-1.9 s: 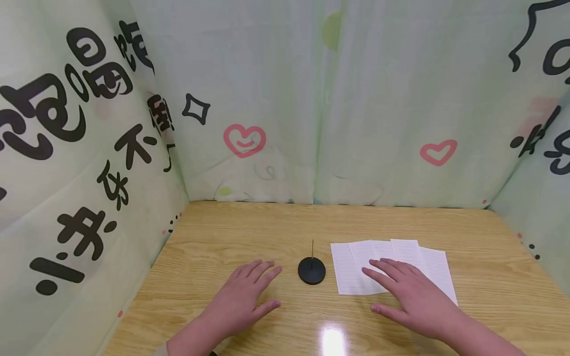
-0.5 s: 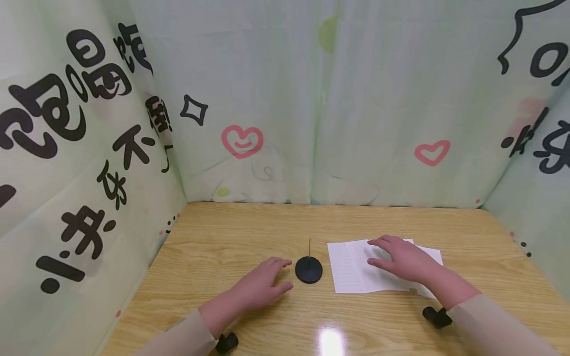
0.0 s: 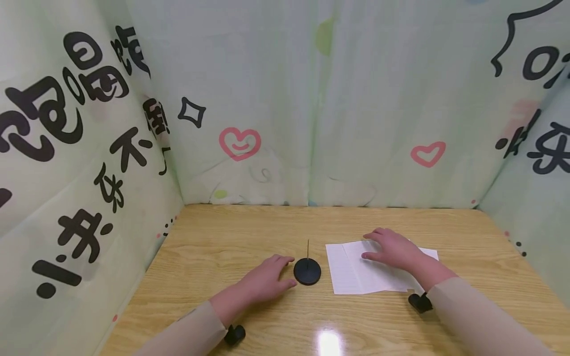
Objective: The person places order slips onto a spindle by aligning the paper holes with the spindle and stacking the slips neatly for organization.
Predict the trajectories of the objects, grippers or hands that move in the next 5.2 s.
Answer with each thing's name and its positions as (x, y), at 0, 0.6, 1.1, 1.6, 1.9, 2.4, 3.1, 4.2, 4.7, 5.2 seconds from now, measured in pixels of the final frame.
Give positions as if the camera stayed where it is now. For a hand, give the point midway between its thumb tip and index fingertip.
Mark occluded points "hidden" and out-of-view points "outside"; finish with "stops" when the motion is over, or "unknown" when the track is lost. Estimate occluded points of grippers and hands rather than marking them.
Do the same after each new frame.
white lined order slip: (362, 267) (362, 267) (362, 268) (363, 268) (362, 267) (362, 263) (363, 261) (355, 258) (349, 260) (339, 259)
left hand: (303, 267) (311, 268) (311, 267) (311, 268) (311, 268) (311, 268) (311, 268) (309, 264) (305, 256) (306, 244)
right hand: (368, 246) (362, 249) (361, 249) (362, 249) (362, 247) (366, 237) (370, 232) (363, 230) (357, 230) (349, 229)

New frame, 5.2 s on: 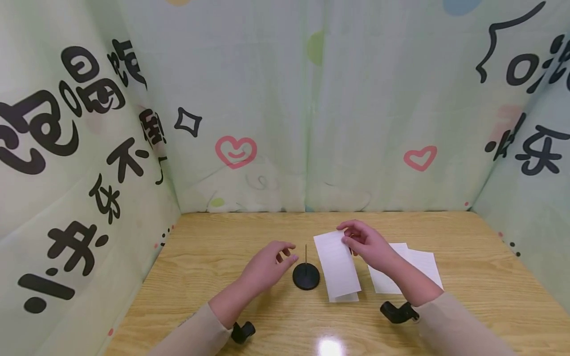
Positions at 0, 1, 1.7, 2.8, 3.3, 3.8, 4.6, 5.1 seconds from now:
white lined order slip: (337, 264) (322, 266) (320, 268) (319, 272) (321, 278) (317, 285) (319, 295) (319, 299)
left hand: (304, 250) (314, 241) (315, 240) (314, 242) (312, 249) (311, 255) (310, 264) (310, 269)
right hand: (346, 233) (331, 235) (331, 236) (330, 241) (329, 247) (329, 253) (328, 263) (328, 268)

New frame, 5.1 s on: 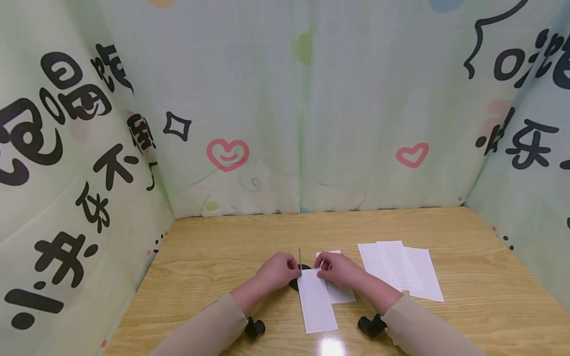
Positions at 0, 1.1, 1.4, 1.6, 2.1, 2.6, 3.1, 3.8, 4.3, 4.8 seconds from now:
white lined order slip: (338, 287) (338, 287) (338, 287) (338, 287) (338, 287) (335, 278) (334, 277) (338, 272) (341, 259) (339, 256)
right hand: (324, 269) (333, 262) (339, 257) (340, 257) (343, 258) (342, 258) (342, 256) (348, 243) (353, 231) (356, 226)

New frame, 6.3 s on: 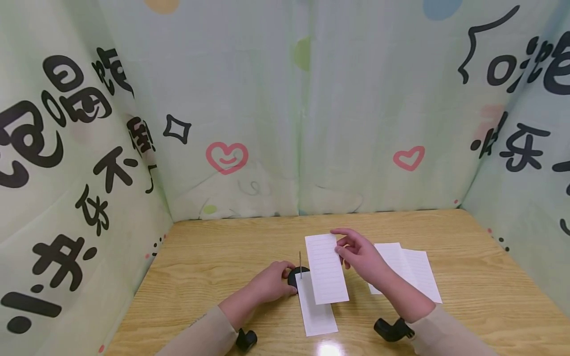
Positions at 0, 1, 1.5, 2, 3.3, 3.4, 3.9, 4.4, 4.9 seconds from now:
white lined order slip: (326, 268) (317, 274) (315, 274) (316, 275) (315, 277) (315, 278) (315, 280) (316, 284) (316, 289)
left hand: (304, 277) (301, 268) (295, 245) (308, 244) (306, 246) (306, 246) (307, 247) (307, 253) (306, 259)
right hand: (339, 239) (330, 243) (328, 243) (328, 244) (327, 246) (327, 245) (326, 248) (326, 251) (326, 258)

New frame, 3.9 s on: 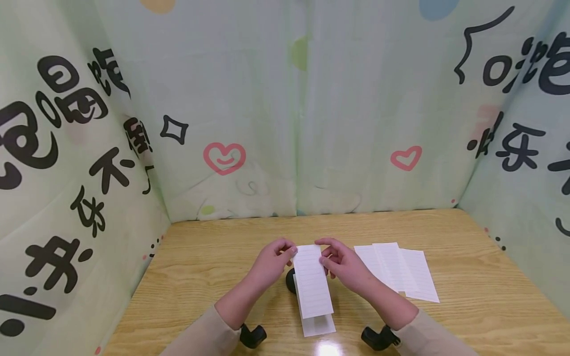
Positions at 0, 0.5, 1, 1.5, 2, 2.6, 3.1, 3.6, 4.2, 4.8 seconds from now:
white lined order slip: (313, 281) (313, 284) (313, 290) (314, 299) (314, 304) stops
left hand: (305, 247) (304, 253) (304, 259) (304, 267) (304, 272) (303, 274) (301, 271) (300, 278) stops
right hand: (324, 248) (323, 251) (323, 258) (323, 269) (323, 274) (323, 275) (325, 275) (335, 269) (355, 256) (383, 246)

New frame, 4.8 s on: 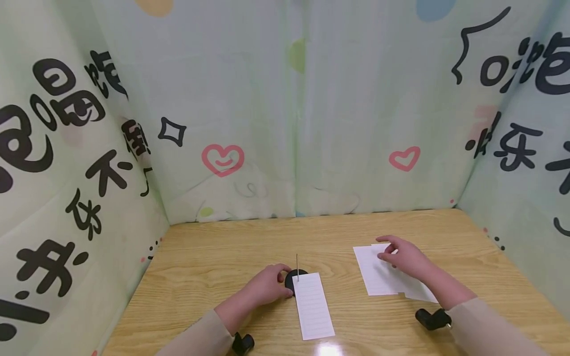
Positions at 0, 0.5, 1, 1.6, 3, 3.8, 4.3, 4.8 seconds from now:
white lined order slip: (391, 272) (391, 272) (391, 272) (389, 267) (392, 265) (391, 260) (384, 260) (370, 268)
right hand: (382, 247) (398, 242) (400, 244) (398, 246) (399, 239) (399, 232) (389, 229) (375, 235)

